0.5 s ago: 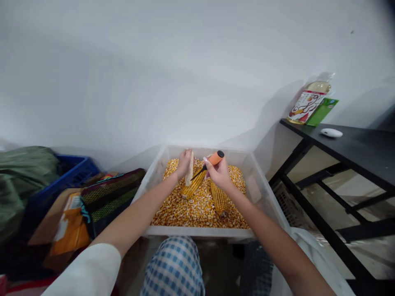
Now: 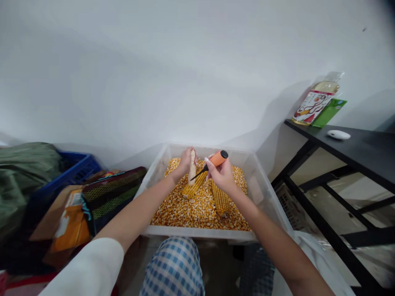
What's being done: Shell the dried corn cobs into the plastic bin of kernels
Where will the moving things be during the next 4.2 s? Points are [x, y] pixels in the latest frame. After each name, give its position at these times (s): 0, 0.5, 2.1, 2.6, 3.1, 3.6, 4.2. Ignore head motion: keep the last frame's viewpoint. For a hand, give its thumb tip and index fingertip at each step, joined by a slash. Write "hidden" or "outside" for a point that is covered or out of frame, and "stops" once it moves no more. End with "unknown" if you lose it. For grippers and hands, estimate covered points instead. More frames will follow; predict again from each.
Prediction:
orange-handled screwdriver: [212, 163] hidden [203, 166] [208, 164] [199, 175] [212, 161] [210, 163]

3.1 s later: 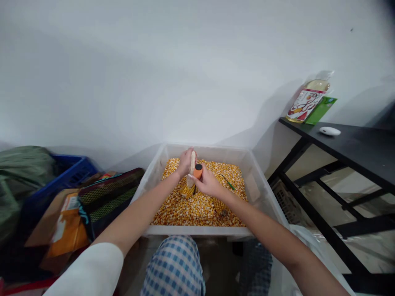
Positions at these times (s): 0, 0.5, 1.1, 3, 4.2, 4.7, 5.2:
bare pale corn cob: [192, 168] [193, 169] [193, 169] [189, 168] hidden [183, 168] [183, 168]
orange-handled screwdriver: [197, 174] [210, 161] [207, 162] [201, 167] stops
right hand: [193, 175]/[198, 169] [201, 164]/[205, 160] [198, 167]/[202, 162] [197, 167]/[201, 163] [195, 168]/[200, 163] [194, 170]/[198, 165] [194, 171]/[197, 166]

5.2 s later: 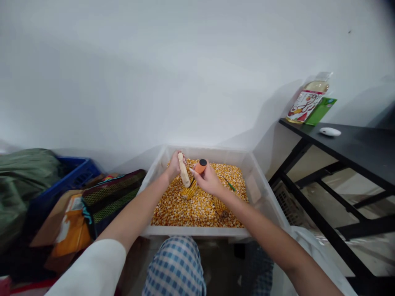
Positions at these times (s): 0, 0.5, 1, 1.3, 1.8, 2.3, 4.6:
bare pale corn cob: [183, 169] [173, 160] [119, 209] outside [120, 195] [188, 173] [192, 175]
orange-handled screwdriver: [199, 169] [230, 160] [230, 166] [231, 165] [236, 161] [214, 159] hidden
left hand: [181, 152]/[183, 157] [163, 138]/[165, 144] [87, 179]/[94, 184] unknown
right hand: [194, 172]/[198, 168] [228, 156]/[232, 157] [227, 163]/[232, 161] [228, 163]/[233, 162] [237, 157]/[240, 156] [213, 157]/[218, 157] unknown

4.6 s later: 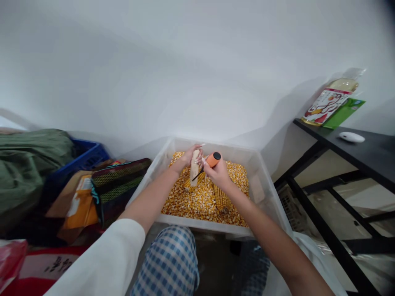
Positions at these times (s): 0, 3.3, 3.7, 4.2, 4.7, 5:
yellow ear of corn: [222, 197] [222, 197] [197, 160] [200, 160] [204, 149] [196, 154]
thin green-handled metal pick: hidden hidden hidden [221, 168] [225, 154] [216, 159]
left hand: [201, 145]/[197, 156] [196, 150]/[195, 145] [187, 170]/[189, 157] [198, 166]/[196, 159] [201, 147]/[206, 153] [194, 141]/[203, 149]

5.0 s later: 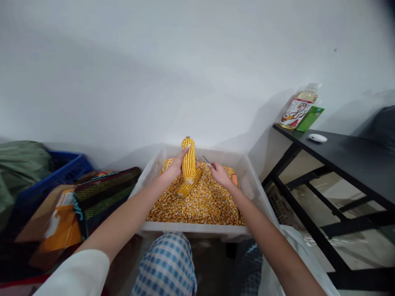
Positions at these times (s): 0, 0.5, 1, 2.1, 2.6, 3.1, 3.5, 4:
yellow ear of corn: [188, 160] [184, 163] [184, 163] [187, 163] [191, 162] [202, 165] [186, 163] [199, 165]
thin green-handled metal pick: [208, 163] [201, 177] [198, 176] [196, 177] [200, 177] [204, 184] [199, 176] [205, 179]
left hand: [186, 147]/[196, 155] [185, 149]/[189, 153] [185, 149]/[187, 151] [191, 150]/[189, 151] [199, 154]/[195, 153] [211, 168]/[207, 158] [191, 150]/[190, 151] [207, 161]/[202, 156]
right hand: [209, 165]/[208, 168] [199, 178]/[201, 180] [199, 177]/[201, 180] [198, 181]/[200, 182] [202, 180]/[204, 183] [203, 187]/[206, 190] [201, 177]/[203, 181] [201, 182]/[207, 187]

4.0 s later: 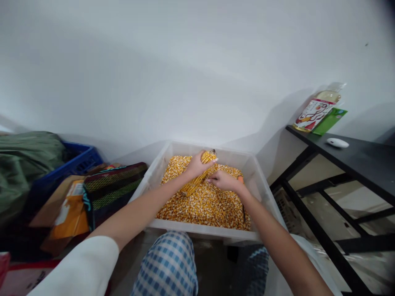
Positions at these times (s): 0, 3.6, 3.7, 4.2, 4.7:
yellow ear of corn: [206, 164] hidden [191, 161] [201, 161] [202, 162]
thin green-handled metal pick: [210, 178] [200, 181] [200, 181] [205, 182] [206, 181]

